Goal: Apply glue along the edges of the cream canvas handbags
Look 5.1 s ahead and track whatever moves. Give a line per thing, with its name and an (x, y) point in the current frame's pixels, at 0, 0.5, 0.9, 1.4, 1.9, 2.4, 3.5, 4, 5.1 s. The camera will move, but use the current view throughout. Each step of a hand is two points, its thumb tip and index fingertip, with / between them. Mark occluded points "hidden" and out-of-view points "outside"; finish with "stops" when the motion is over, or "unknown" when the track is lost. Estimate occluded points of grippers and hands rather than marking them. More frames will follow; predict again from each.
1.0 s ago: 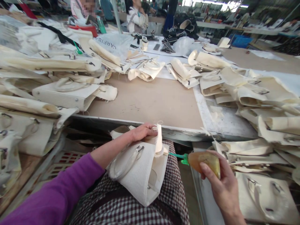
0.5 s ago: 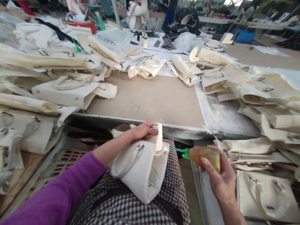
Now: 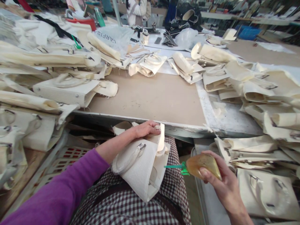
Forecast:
cream canvas handbag: (141, 161) (141, 162) (141, 161) (142, 162) (143, 162) (143, 161) hidden (121, 152) (118, 156)
glue bottle with green nozzle: (201, 167) (200, 174) (201, 180) (201, 182) (201, 187) (204, 171) (236, 185) (204, 172) (180, 162)
right hand: (201, 167)/(204, 155) (200, 177)/(202, 160) (200, 181)/(203, 164) (200, 185)/(203, 167) (200, 191)/(203, 173) (204, 173)/(210, 162) (248, 188)/(234, 170) (206, 173)/(208, 163) (179, 164)/(182, 151)

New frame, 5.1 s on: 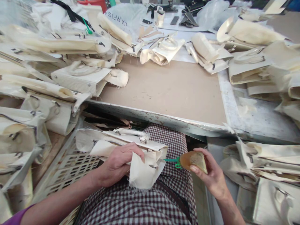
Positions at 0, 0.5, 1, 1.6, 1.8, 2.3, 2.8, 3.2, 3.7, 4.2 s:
cream canvas handbag: (127, 150) (127, 151) (125, 156) (126, 153) (126, 153) (126, 152) (128, 153) stops
glue bottle with green nozzle: (192, 162) (195, 162) (197, 163) (196, 169) (197, 166) (195, 172) (195, 183) (196, 186) (196, 183) (193, 178)
left hand: (141, 163)/(144, 167) (141, 164)/(144, 168) (136, 174)/(141, 177) (135, 170)/(140, 172) (135, 166)/(140, 168) (136, 168)/(140, 169) (138, 167)/(141, 169) stops
right hand: (191, 164)/(195, 151) (194, 165)/(199, 153) (197, 165)/(201, 154) (195, 172)/(202, 160) (195, 170)/(202, 160) (194, 170)/(197, 162) (196, 181)/(197, 171) (196, 181)/(197, 173) (197, 180)/(198, 170) (194, 176)/(197, 169)

